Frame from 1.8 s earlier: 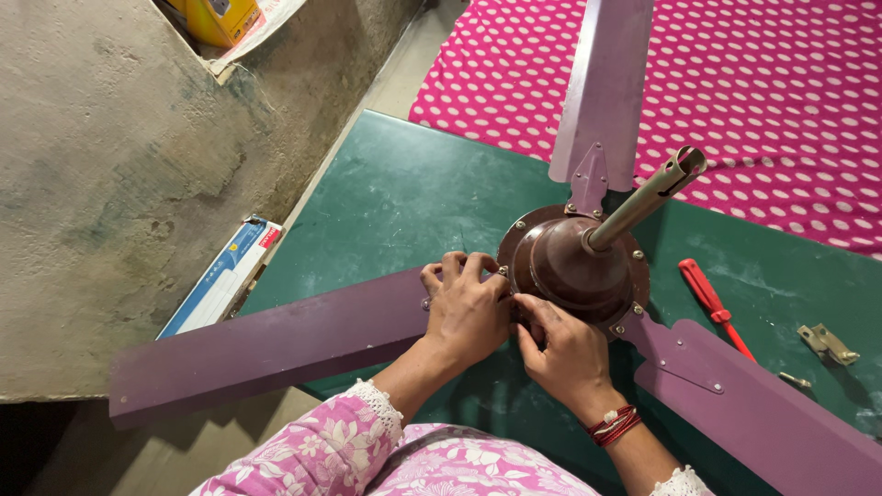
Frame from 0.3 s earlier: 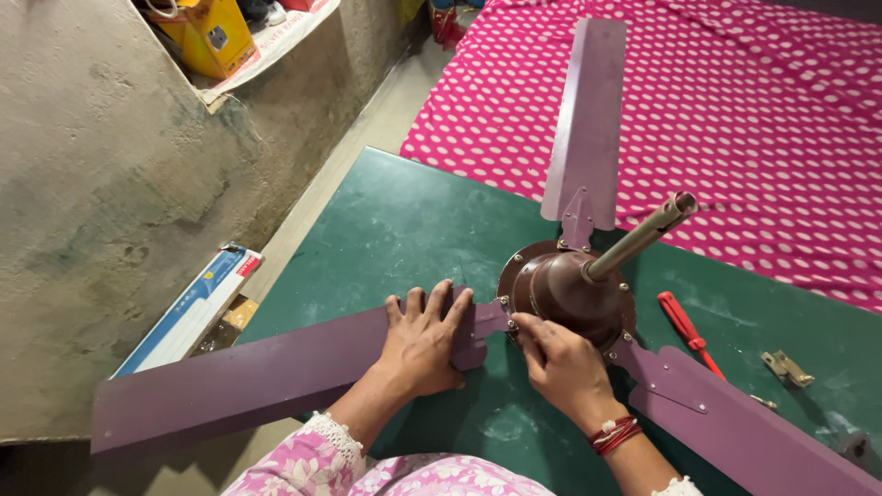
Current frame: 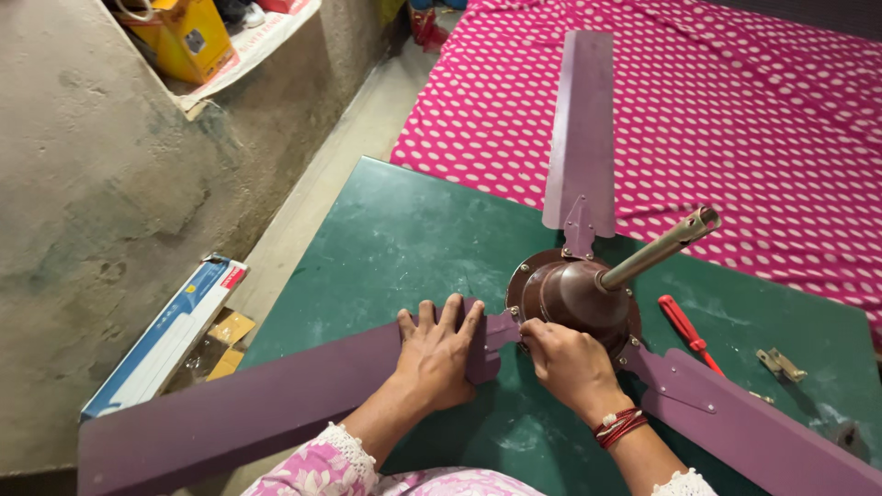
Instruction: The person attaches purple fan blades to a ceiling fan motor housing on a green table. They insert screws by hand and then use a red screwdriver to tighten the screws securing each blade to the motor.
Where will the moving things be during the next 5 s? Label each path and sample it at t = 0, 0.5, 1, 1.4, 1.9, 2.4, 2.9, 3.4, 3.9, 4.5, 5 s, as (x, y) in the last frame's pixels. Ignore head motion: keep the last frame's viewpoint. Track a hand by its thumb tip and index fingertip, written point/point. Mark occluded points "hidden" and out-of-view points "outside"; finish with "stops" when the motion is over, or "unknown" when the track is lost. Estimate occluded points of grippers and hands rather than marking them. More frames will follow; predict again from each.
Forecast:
purple fan blade: (287, 400) (283, 395) (296, 391) (289, 387) (287, 388) (290, 380) (296, 385) (297, 386) (294, 382) stops
left hand: (463, 393)/(476, 303) (462, 400)/(471, 302) (459, 400)/(472, 304) (459, 401)/(472, 305) (458, 405)/(472, 306) (460, 405)/(472, 303) (460, 403)/(474, 304) (459, 409)/(471, 304) stops

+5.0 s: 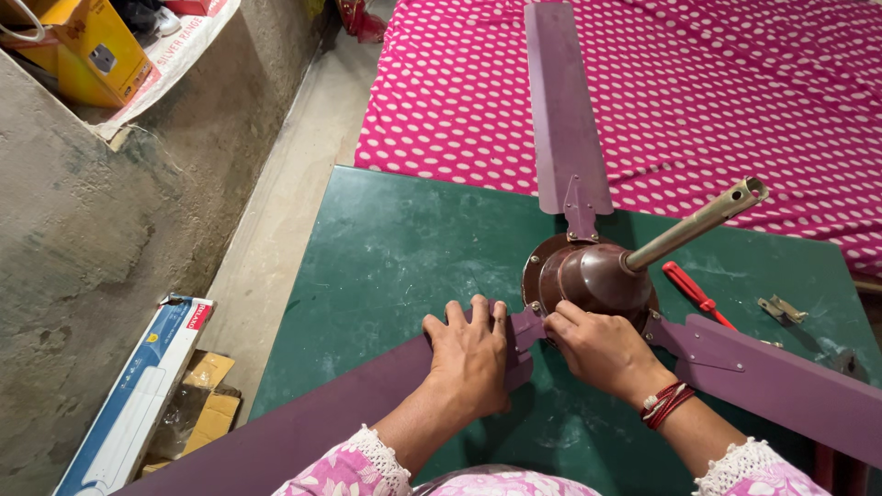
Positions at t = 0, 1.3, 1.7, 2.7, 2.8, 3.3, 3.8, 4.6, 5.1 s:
purple fan blade: (325, 417) (323, 418) (325, 419) (350, 399) (350, 396) (347, 393) (346, 391) (345, 392) (356, 407)
left hand: (501, 413)/(492, 302) (500, 413)/(493, 303) (505, 412)/(494, 304) (539, 333)/(532, 319) (545, 350)/(532, 326) (534, 303)/(523, 300) (527, 315)/(524, 300) (524, 317)/(519, 300) (522, 320)/(523, 302)

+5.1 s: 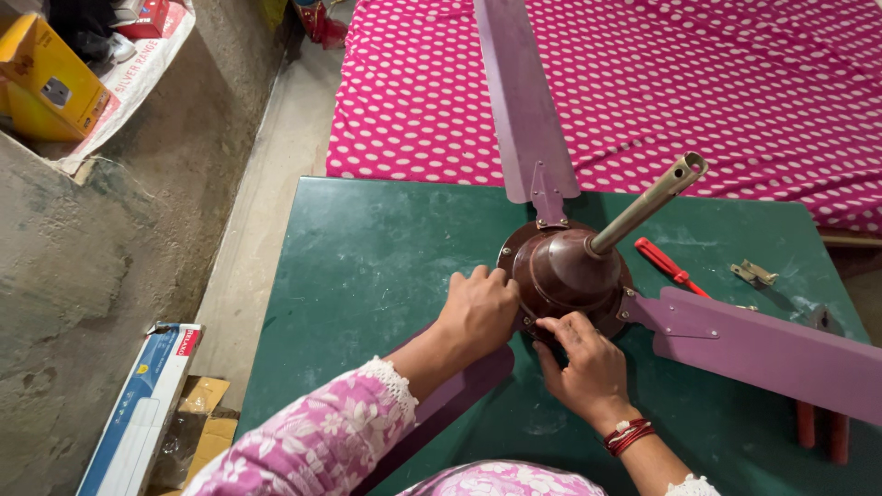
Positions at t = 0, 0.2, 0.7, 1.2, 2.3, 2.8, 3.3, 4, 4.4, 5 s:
purple fan blade: (345, 423) (352, 434) (351, 434) (351, 438) (337, 415) (345, 411) (344, 414) (314, 420) stops
left hand: (505, 317)/(504, 299) (508, 316)/(505, 294) (503, 326)/(507, 285) (511, 318)/(506, 292) (511, 314)/(509, 291) (524, 333)/(522, 319) (530, 337)/(507, 290) (462, 400)/(463, 307) stops
right hand: (538, 344)/(538, 324) (538, 343)/(542, 324) (538, 344)/(541, 325) (536, 344)/(540, 325) (537, 344)/(541, 325) (539, 347)/(538, 321) (536, 350)/(540, 322) (526, 323)/(527, 314) (529, 322)/(521, 306) (535, 323)/(521, 315)

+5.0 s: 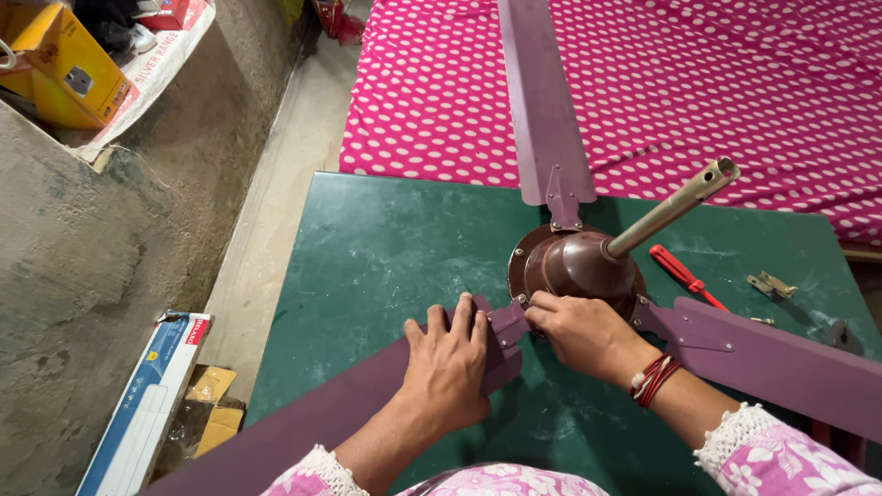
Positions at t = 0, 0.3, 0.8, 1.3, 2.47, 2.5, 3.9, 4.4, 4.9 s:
purple fan blade: (322, 416) (310, 413) (307, 413) (304, 412) (294, 408) (294, 408) (296, 410) (301, 412) (304, 423)
right hand: (544, 329)/(530, 319) (541, 324)/(539, 323) (543, 327)/(542, 322) (542, 328)/(536, 324) (549, 325)/(535, 313) (551, 326)/(536, 316) (550, 327)/(526, 305) (547, 324)/(546, 312) (556, 333)/(555, 321)

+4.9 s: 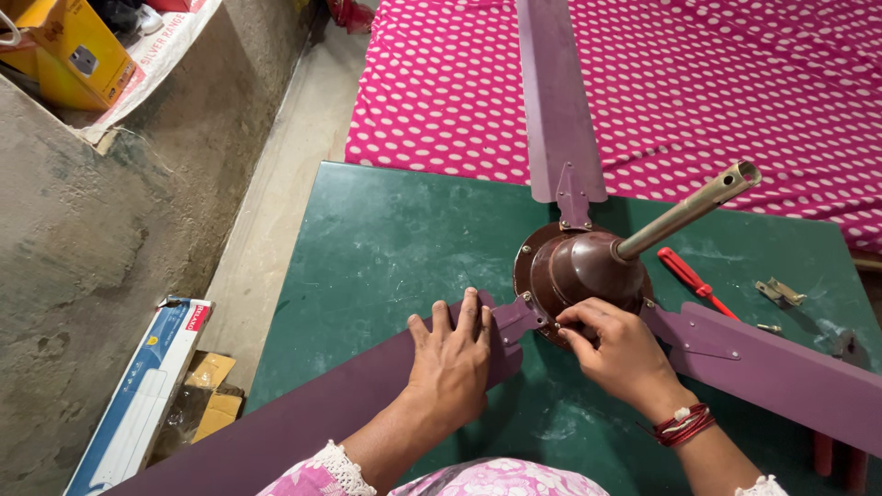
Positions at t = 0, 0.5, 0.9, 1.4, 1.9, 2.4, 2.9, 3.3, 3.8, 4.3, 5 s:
right hand: (564, 332)/(563, 320) (557, 347)/(557, 334) (554, 364)/(556, 348) (551, 367)/(551, 353) (551, 329)/(550, 317) (544, 327)/(542, 319) (540, 327)/(550, 321) (545, 332)/(539, 322) (538, 327)/(552, 315) (543, 328)/(542, 321) (542, 327)/(541, 317)

